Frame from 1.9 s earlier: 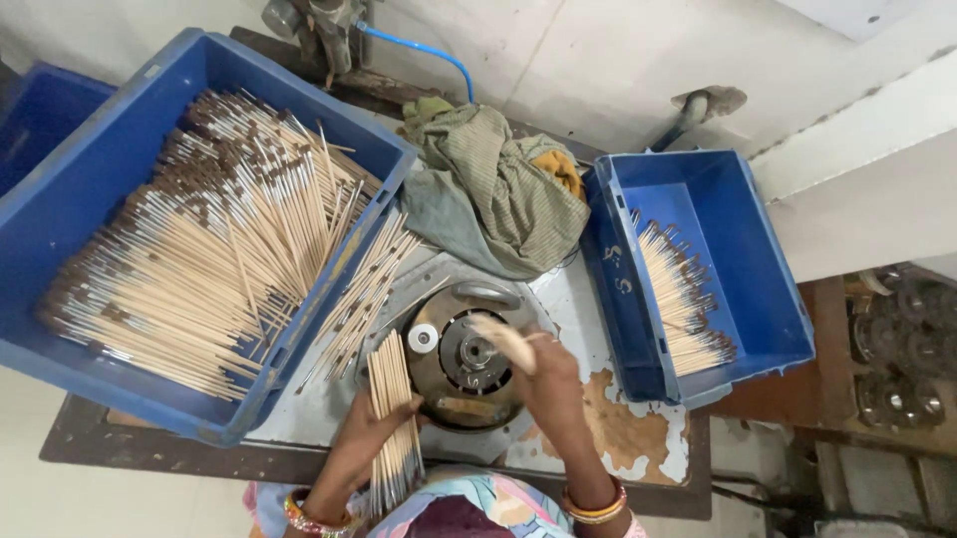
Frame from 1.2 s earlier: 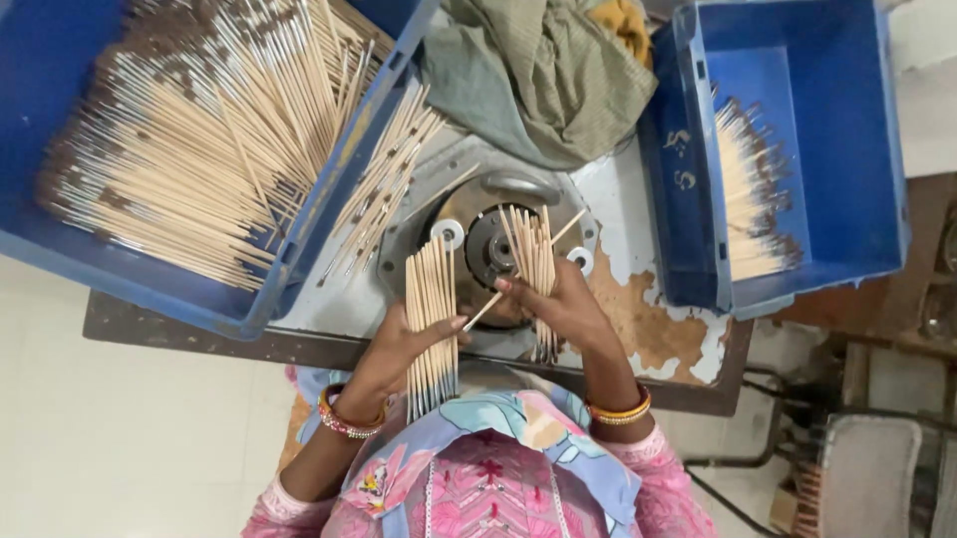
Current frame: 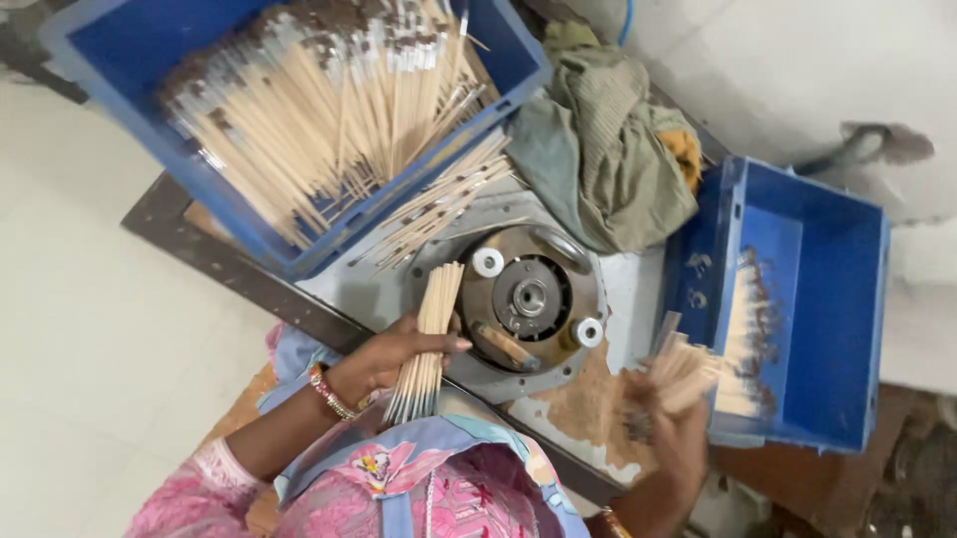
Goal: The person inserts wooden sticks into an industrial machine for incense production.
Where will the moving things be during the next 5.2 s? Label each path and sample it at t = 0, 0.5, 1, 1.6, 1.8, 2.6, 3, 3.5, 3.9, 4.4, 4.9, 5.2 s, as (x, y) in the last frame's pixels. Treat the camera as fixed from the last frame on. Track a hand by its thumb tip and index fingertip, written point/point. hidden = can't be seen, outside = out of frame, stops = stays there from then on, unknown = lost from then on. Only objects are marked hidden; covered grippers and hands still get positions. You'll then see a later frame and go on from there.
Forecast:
large bundle of wooden brush sticks: (428, 341) (323, 110) (331, 90) (357, 56) (366, 39) (284, 62) (264, 70) (251, 75) (364, 7) (326, 64) (260, 6) (485, 261)
small bunch of wooden brush sticks: (673, 381) (756, 338) hidden hidden hidden hidden hidden hidden hidden hidden hidden hidden
left hand: (461, 344)/(458, 326) (367, 108)/(338, 103) (353, 86)/(337, 83) (386, 73)/(451, 103) (385, 65)/(442, 75) (329, 110)/(357, 85) (321, 139)/(340, 100) (322, 98)/(324, 73) (373, 58)/outside (360, 88)/(336, 20) outside (520, 267)/(516, 212)
right hand: (649, 386)/(648, 370) (726, 358)/(731, 346) (725, 343)/(727, 336) (728, 355)/(732, 354) (736, 359)/(742, 361) (753, 357)/(753, 364) (751, 358)/(752, 364) (752, 352)/(754, 357) (753, 355)/(754, 364) (755, 356)/(755, 364) (761, 352)/(763, 357) (597, 274)/(627, 233)

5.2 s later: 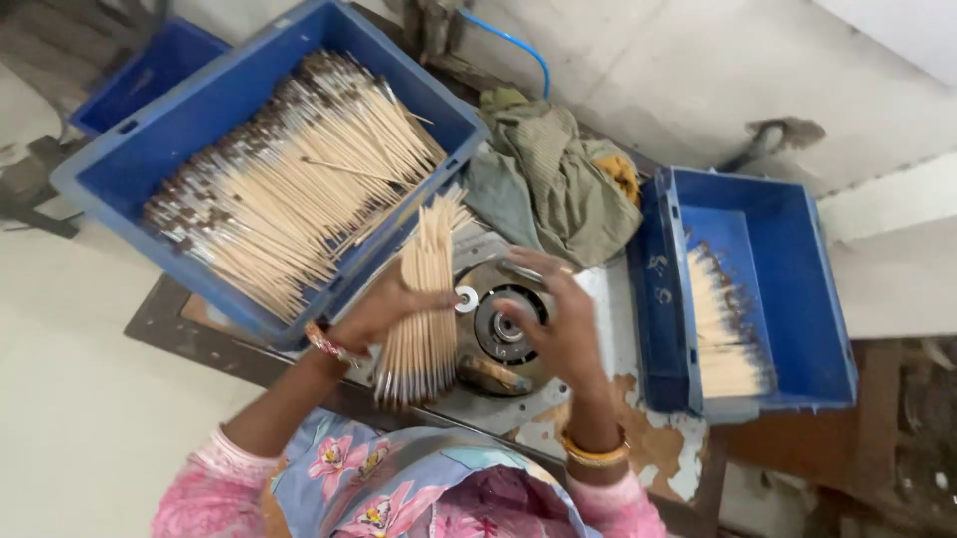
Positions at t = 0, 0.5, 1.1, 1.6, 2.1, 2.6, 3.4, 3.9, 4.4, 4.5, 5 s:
large bundle of wooden brush sticks: (423, 306) (444, 414) (428, 387) (393, 400) (411, 381) (384, 400) (399, 384) (429, 375) (394, 387) (400, 382) (405, 376)
small bunch of wooden brush sticks: hidden hidden (479, 372) (524, 335) (513, 352) (512, 330) (508, 320) (469, 347) (508, 316) (513, 312) (509, 305)
left hand: (452, 305)/(443, 259) (468, 401)/(474, 371) (458, 379)/(458, 348) (410, 369)/(410, 356) (444, 376)/(440, 336) (415, 365)/(415, 350) (426, 353)/(422, 334) (451, 376)/(452, 337) (415, 363)/(408, 349) (422, 366)/(418, 349) (430, 356)/(423, 337)
right hand: (514, 296)/(528, 256) (432, 357)/(431, 348) (483, 356)/(487, 346) (535, 340)/(534, 339) (497, 350)/(494, 340) (513, 338)/(509, 330) (520, 336)/(525, 317) (487, 364)/(485, 348) (519, 335)/(519, 308) (513, 326)/(511, 310) (535, 335)/(529, 318)

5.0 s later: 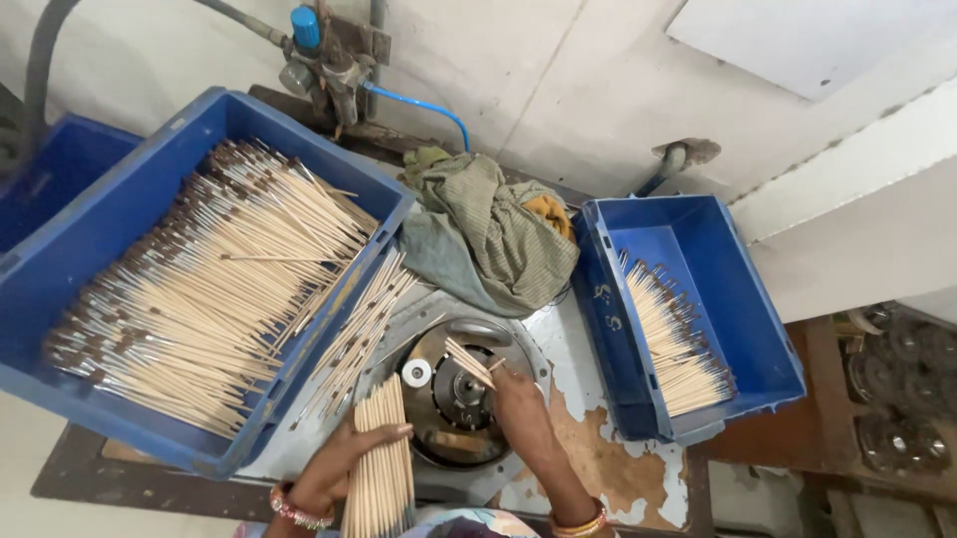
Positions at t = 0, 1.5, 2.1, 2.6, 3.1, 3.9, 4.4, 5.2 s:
small bunch of wooden brush sticks: (476, 368) (520, 393) (470, 399) (469, 382) (473, 420) (439, 428) (471, 385) (470, 382)
left hand: (402, 435)/(394, 414) (426, 444)/(409, 405) (414, 448)/(402, 414) (396, 446)/(393, 435) (432, 463)/(436, 414) (424, 454)/(421, 413) (388, 443)/(385, 431) (389, 437)/(385, 431)
right hand: (505, 393)/(497, 377) (500, 402)/(503, 399) (453, 421)/(454, 402) (493, 404)/(485, 372) (479, 437)/(476, 411) (451, 441)/(454, 419) (484, 399)/(483, 379) (489, 402)/(486, 375)

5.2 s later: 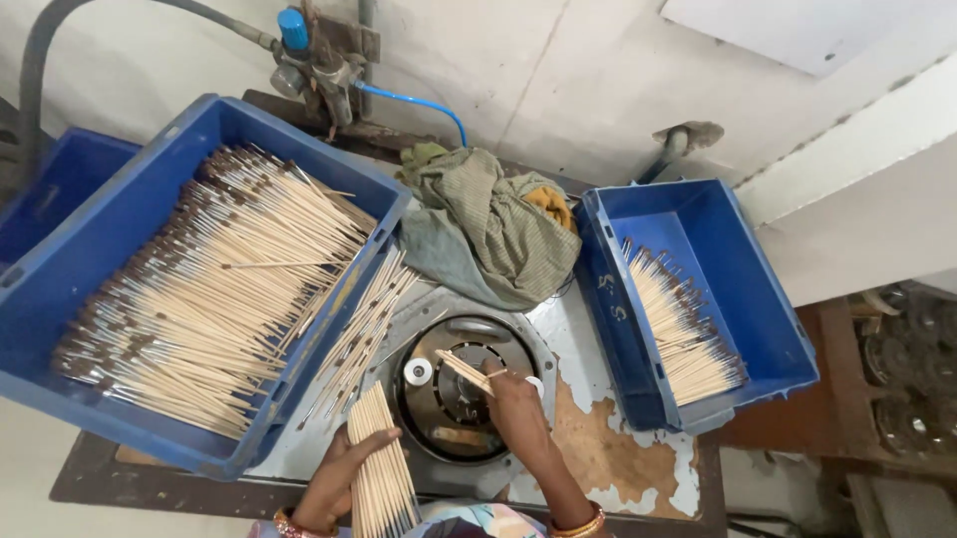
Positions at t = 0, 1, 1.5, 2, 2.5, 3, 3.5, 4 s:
large bundle of wooden brush sticks: (380, 463) (382, 451) (392, 462) (397, 452) (379, 460) (386, 459) stops
small bunch of wooden brush sticks: (473, 375) (475, 371) (476, 378) (428, 426) (472, 372) (514, 375) (478, 374) (534, 380)
left hand: (392, 432)/(389, 425) (403, 433)/(400, 409) (413, 422)/(410, 410) (428, 450)/(424, 406) (395, 437)/(396, 427) (421, 443)/(410, 401) (412, 438)/(401, 408) (416, 435)/(407, 397)
right hand: (493, 395)/(488, 368) (478, 387)/(473, 372) (499, 396)/(494, 370) (456, 437)/(451, 412) (488, 389)/(486, 366) (496, 401)/(499, 389) (474, 392)/(474, 375) (508, 401)/(509, 385)

